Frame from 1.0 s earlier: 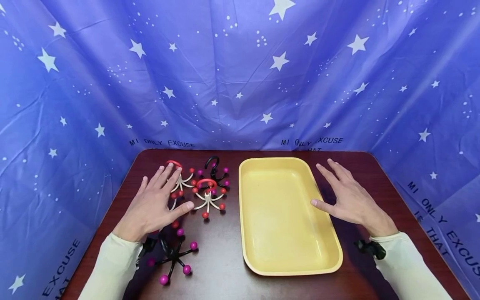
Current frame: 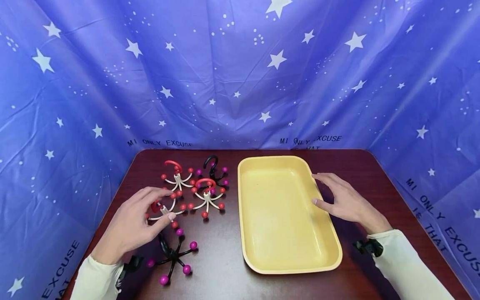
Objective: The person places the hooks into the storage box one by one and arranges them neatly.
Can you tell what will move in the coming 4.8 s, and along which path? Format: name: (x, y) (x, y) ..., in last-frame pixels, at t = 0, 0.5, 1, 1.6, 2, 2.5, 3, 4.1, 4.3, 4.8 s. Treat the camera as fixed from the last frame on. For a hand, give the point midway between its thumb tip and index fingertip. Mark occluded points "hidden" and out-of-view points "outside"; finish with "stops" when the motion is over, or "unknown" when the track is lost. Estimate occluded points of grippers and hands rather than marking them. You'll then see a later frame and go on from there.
black hook with magenta balls: (173, 254) (173, 254) (173, 254) (175, 253) (177, 250) (179, 248) (190, 241) (211, 214) (214, 208) (227, 195)
left hand: (176, 205) (174, 226) (170, 238) (170, 245) (172, 242) (175, 240) (182, 232) (207, 199) (212, 193) (227, 177)
right hand: (317, 189) (318, 193) (319, 195) (320, 195) (320, 195) (320, 196) stops

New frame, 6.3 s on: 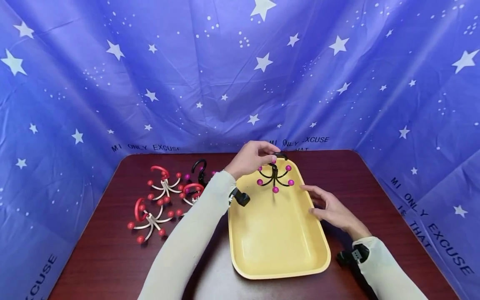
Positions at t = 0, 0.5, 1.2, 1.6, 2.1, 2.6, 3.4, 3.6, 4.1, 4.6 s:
left hand: (282, 155) (288, 159) (285, 160) (286, 156) (275, 152) (249, 151) (210, 172) (204, 178) (199, 184) (201, 185)

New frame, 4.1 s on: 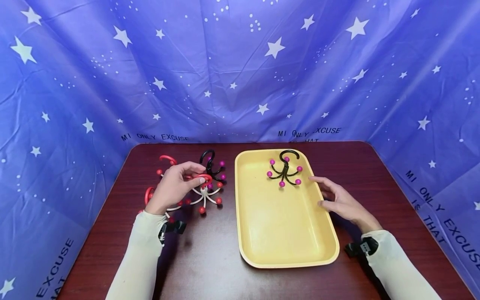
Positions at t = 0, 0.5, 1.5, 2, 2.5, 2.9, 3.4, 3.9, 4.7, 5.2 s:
white and red hook: (204, 191) (204, 191) (206, 188) (210, 182) (218, 175) (226, 171) (242, 170) (255, 172) stops
left hand: (207, 176) (209, 176) (211, 172) (215, 166) (223, 156) (232, 150) (250, 149) (265, 152) (267, 155) (264, 157)

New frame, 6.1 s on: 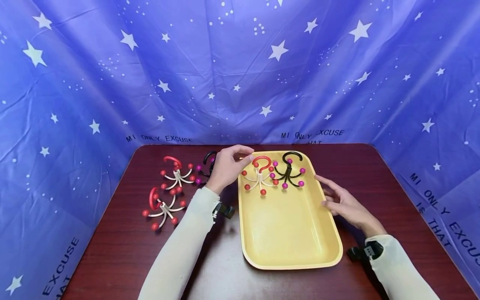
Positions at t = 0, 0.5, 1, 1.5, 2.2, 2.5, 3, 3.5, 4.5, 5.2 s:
black hook with magenta balls: (210, 169) (210, 169) (210, 169) (210, 169) (214, 170) (214, 170) (214, 170) (216, 166) (228, 169) (252, 182)
left hand: (257, 154) (238, 152) (220, 148) (213, 150) (217, 153) (216, 153) (215, 152) (217, 147) (231, 148) (260, 162)

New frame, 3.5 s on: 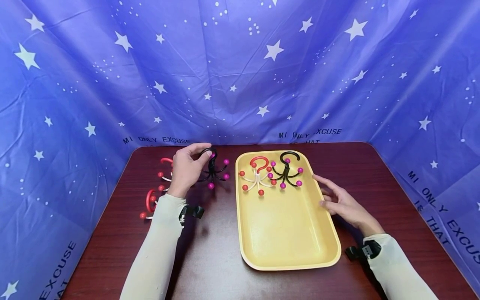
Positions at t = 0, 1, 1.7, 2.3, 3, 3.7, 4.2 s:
black hook with magenta balls: (212, 167) (224, 170) (248, 183) (269, 191) (286, 199) (296, 201) (296, 199)
left hand: (213, 148) (227, 149) (257, 162) (283, 173) (303, 183) (313, 185) (314, 184)

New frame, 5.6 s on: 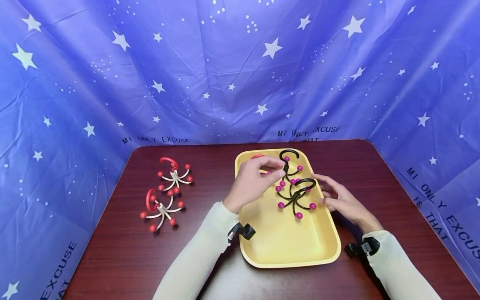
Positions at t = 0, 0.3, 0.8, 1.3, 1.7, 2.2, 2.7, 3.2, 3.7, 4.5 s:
left hand: (288, 169) (270, 164) (229, 158) (200, 157) (181, 159) (163, 171) (155, 181) (157, 190) (157, 193) (155, 200)

